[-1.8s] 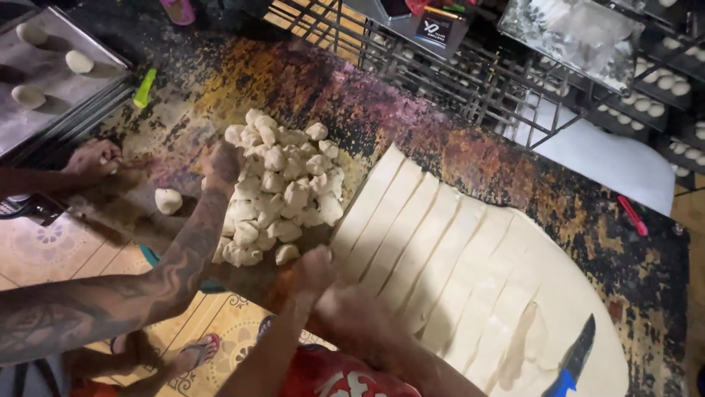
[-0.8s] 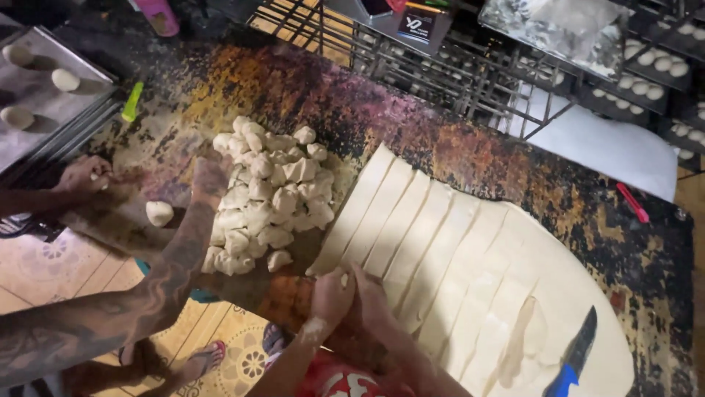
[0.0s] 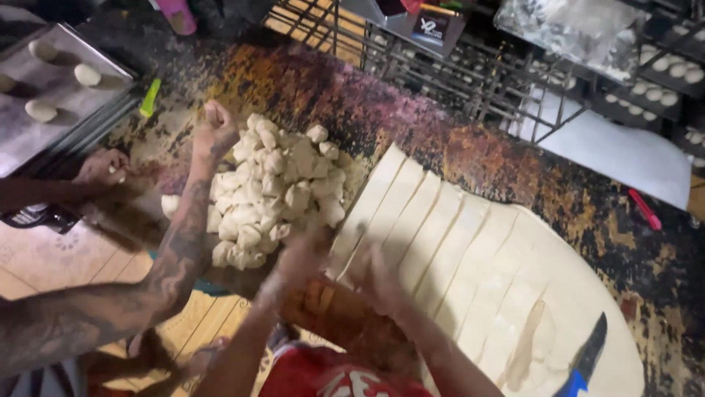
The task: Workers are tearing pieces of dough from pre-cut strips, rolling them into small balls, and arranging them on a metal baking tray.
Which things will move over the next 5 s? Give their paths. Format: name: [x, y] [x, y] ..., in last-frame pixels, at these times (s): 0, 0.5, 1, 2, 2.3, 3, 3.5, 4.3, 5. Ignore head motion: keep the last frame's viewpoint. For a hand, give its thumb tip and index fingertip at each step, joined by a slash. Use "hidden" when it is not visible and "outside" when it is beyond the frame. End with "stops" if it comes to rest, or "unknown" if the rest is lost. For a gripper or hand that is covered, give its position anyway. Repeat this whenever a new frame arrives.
small pale dough lump: hidden hidden hidden hidden hidden [353, 295] hidden hidden [394, 322]
left hand: [332, 262]/[328, 235] [352, 290]/[353, 288] [349, 267]/[345, 274] [349, 313]/[350, 314] [340, 267]/[344, 281] [334, 272]/[336, 281] [334, 260]/[319, 228] [359, 300]/[357, 300] [303, 309]/[313, 304]
right hand: [351, 267]/[358, 255] [351, 305]/[354, 278] [347, 293]/[349, 270] [346, 327]/[337, 303] [341, 289]/[344, 264] [358, 301]/[363, 297] [342, 309]/[349, 273] [347, 347]/[353, 336] [380, 322]/[397, 313]

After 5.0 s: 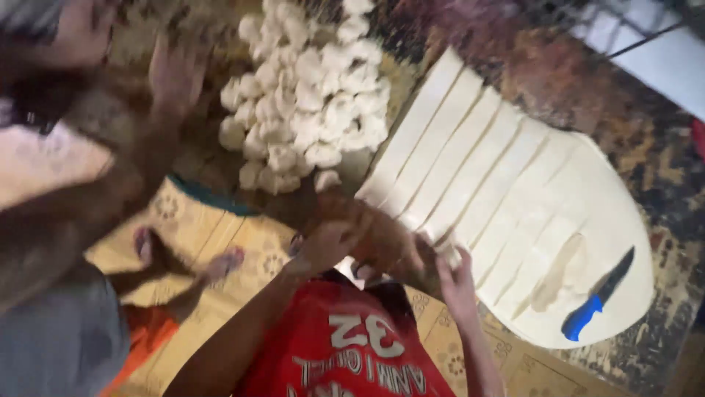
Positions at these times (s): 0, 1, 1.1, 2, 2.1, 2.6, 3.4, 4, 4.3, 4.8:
long beige dough scrap: [557, 272] [557, 272] [557, 272] [557, 272] [557, 272] [557, 272] [570, 263] [372, 252] [376, 229] [358, 238]
small pale dough lump: [449, 254] [461, 274] [442, 275] [367, 285] [377, 284] [428, 278] hidden hidden hidden hidden
left hand: [348, 234]/[356, 229] [275, 222]/[273, 228] [266, 218]/[267, 223] [263, 240]/[268, 245] [285, 243]/[291, 250] [428, 288]/[426, 277] [549, 274]/[541, 258] [373, 265]/[381, 232] [382, 229]/[382, 202] [344, 249]/[344, 223]
right hand: [438, 253]/[449, 243] [447, 277]/[447, 267] [429, 286]/[434, 269] [357, 293]/[361, 278] [361, 289]/[362, 269] [460, 291]/[460, 284] [569, 287]/[589, 279] [391, 264]/[397, 238] [381, 233]/[388, 205] [378, 265]/[381, 236]

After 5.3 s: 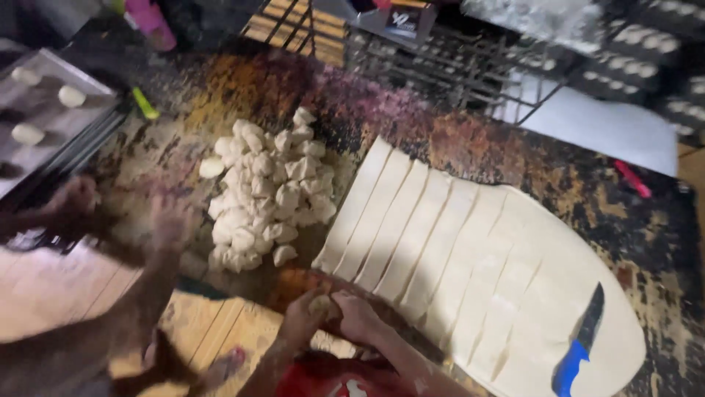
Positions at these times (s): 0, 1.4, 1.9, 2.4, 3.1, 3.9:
left hand: [325, 304]/[324, 294] [317, 296]/[320, 289] [324, 275]/[324, 284] [309, 221]/[299, 217] [336, 285]/[335, 296] [303, 232]/[277, 199]
right hand: [322, 321]/[327, 302] [299, 313]/[309, 283] [307, 306]/[312, 277] [307, 311]/[290, 312] [315, 317]/[327, 281] [304, 260]/[290, 278]

